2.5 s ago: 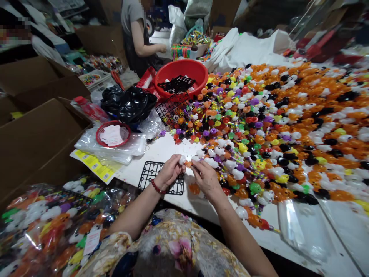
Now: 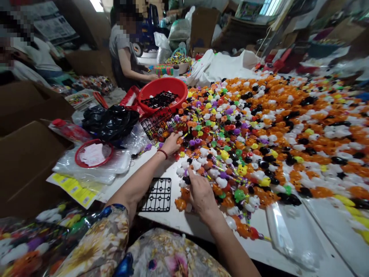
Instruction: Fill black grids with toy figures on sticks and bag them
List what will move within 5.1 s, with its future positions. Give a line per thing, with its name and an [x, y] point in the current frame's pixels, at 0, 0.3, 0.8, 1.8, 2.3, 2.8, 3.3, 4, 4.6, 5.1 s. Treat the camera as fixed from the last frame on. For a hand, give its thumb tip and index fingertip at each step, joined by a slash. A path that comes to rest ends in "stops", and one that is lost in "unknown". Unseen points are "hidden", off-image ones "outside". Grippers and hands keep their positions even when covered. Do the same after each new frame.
black plastic grid: [152, 195] [152, 195] [152, 195] [152, 195] [152, 195] [152, 195] [152, 195] [147, 196] [157, 188] [160, 186]
yellow-headed stick toy: [176, 138] [167, 151] [170, 172] [179, 185] [173, 185] [178, 189] [177, 197] [180, 203] [182, 169] [178, 169]
left hand: [179, 146]/[182, 139] [170, 152]/[168, 149] [170, 172]/[171, 165] [177, 179]/[177, 185] [180, 181]/[177, 186] [178, 182]/[176, 190] [176, 190]/[175, 195] [155, 208]/[155, 200] [157, 204]/[163, 193] [155, 205]/[157, 186]
right hand: [194, 185]/[187, 166] [187, 182]/[186, 164] [182, 185]/[178, 174] [183, 190]/[179, 188] [183, 195]/[178, 192] [183, 200]/[178, 195] [185, 210]/[182, 203] [181, 219]/[181, 225] [179, 177]/[178, 180] [170, 180]/[173, 183]

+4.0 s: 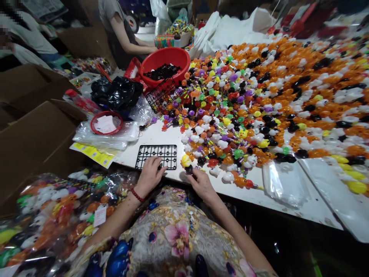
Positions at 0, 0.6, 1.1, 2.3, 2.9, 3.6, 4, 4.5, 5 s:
black plastic grid: [157, 157] [165, 153] [167, 151] [174, 145] [174, 145] [170, 149] stops
yellow-headed stick toy: [186, 162] [186, 137] [184, 134] [162, 147] [153, 155] [146, 156] stops
white ghost stick toy with orange collar: hidden hidden hidden hidden hidden [170, 154] [164, 154] [157, 145] [152, 146]
left hand: [165, 166]/[164, 161] [166, 165]/[170, 157] [164, 166]/[165, 151] [159, 158]/[160, 146] [158, 158]/[159, 149] [154, 158]/[153, 153] stops
right hand: [187, 173]/[187, 178] [184, 143]/[184, 146] [177, 143]/[179, 147] [159, 156]/[159, 157] [171, 157]/[165, 152] [179, 154]/[178, 156] [168, 154]/[164, 154] [154, 151]/[153, 152] [155, 152]/[153, 151]

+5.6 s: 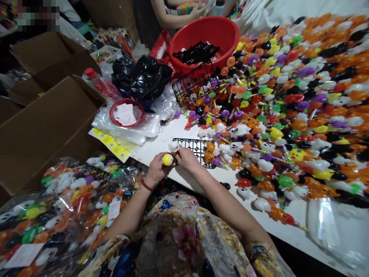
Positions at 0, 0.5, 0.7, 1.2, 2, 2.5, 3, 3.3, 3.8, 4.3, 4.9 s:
orange pumpkin stick toy with purple collar: [210, 158] [211, 161] [212, 162] [190, 140] [173, 140] [173, 140] [172, 139] [172, 139] [177, 136] stops
orange pumpkin stick toy: [210, 147] [210, 147] [210, 147] [210, 147] [210, 147] [215, 151] [183, 129] [176, 129] [181, 129] stops
white-headed stick toy: hidden hidden hidden hidden hidden hidden hidden hidden hidden [229, 157] [186, 155]
left hand: [174, 163]/[171, 157] [175, 163]/[172, 156] [176, 164]/[171, 156] [162, 159]/[175, 141] [166, 155]/[172, 134] unknown
right hand: [174, 154]/[172, 152] [191, 158]/[188, 152] [219, 163]/[216, 162] [183, 147]/[182, 146] [176, 148]/[174, 144] [221, 159]/[216, 158] [178, 138]/[176, 134] [177, 138]/[175, 135] [199, 145]/[195, 137] [237, 148]/[231, 143] [183, 158]/[182, 159]

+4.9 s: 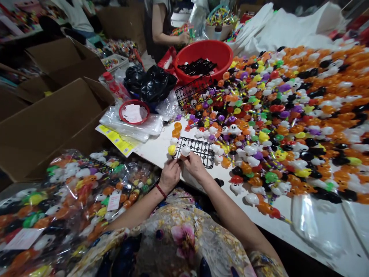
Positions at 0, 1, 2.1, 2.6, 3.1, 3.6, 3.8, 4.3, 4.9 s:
black plastic grid: [195, 152] [195, 153] [196, 152] [197, 153] [198, 156] [198, 155] [197, 156] [196, 157] [203, 157]
white-headed stick toy: hidden [220, 160] [187, 144] [187, 142] [189, 142] [188, 145] stops
white-headed stick toy: hidden hidden hidden hidden hidden hidden [216, 131] [215, 132] [194, 139]
left hand: [178, 167]/[182, 162] [181, 166]/[183, 161] [180, 167]/[184, 160] [180, 167]/[184, 159] [180, 167]/[184, 159] [180, 167]/[185, 160] [181, 166]/[185, 161] [180, 168]/[185, 164] [181, 156]/[188, 138]
right hand: [182, 156]/[181, 156] [222, 155]/[221, 157] [184, 150]/[181, 149] [184, 151]/[180, 149] [185, 153]/[183, 153] [187, 153]/[184, 152] [205, 144]/[203, 141] [208, 145]/[205, 141] [188, 147]/[185, 144]

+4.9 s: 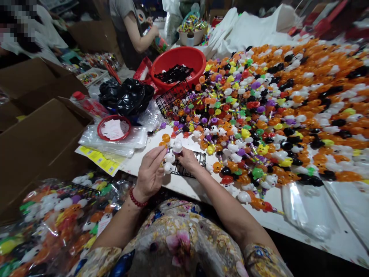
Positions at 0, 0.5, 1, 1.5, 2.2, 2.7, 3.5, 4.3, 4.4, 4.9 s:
white ghost stick toy: hidden hidden [208, 134] [186, 143] [181, 140] stops
white stick toy with purple collar: hidden hidden hidden hidden hidden hidden [207, 135] [185, 163] [184, 163] [177, 169]
left hand: [162, 170]/[167, 150] [175, 160]/[176, 143] [175, 156]/[180, 145] [173, 155]/[178, 145] [172, 154]/[177, 144] [173, 154]/[178, 143] [183, 181]/[188, 177] [175, 174]/[177, 169] stops
right hand: [175, 155]/[172, 152] [175, 156]/[173, 154] [206, 141]/[204, 141] [188, 151]/[187, 148] [179, 149]/[177, 147] [180, 150]/[176, 148] [210, 143]/[206, 141] [179, 170]/[178, 167] [179, 170]/[178, 168] [180, 173]/[177, 172]

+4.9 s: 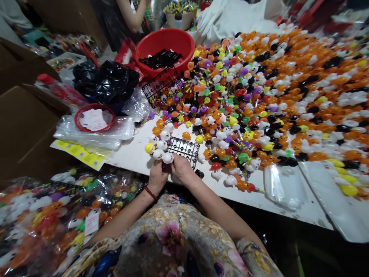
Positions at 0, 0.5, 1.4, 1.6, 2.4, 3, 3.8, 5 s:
white and orange stick toy: hidden hidden [210, 120] [224, 120] [177, 147] [173, 150] hidden hidden
black-headed stick toy: hidden hidden hidden hidden hidden hidden [187, 133] [179, 150]
left hand: [166, 163]/[166, 158] [168, 163]/[167, 158] [169, 162]/[168, 159] [169, 163]/[168, 159] [165, 165]/[168, 149] [170, 159]/[176, 144] [170, 156]/[176, 146] [177, 155]/[182, 146]
right hand: [171, 162]/[168, 161] [181, 154]/[178, 150] [208, 132]/[205, 130] [221, 123]/[221, 122] [180, 145]/[177, 141] [172, 143]/[166, 140] [184, 140]/[182, 139] [178, 151]/[175, 150]

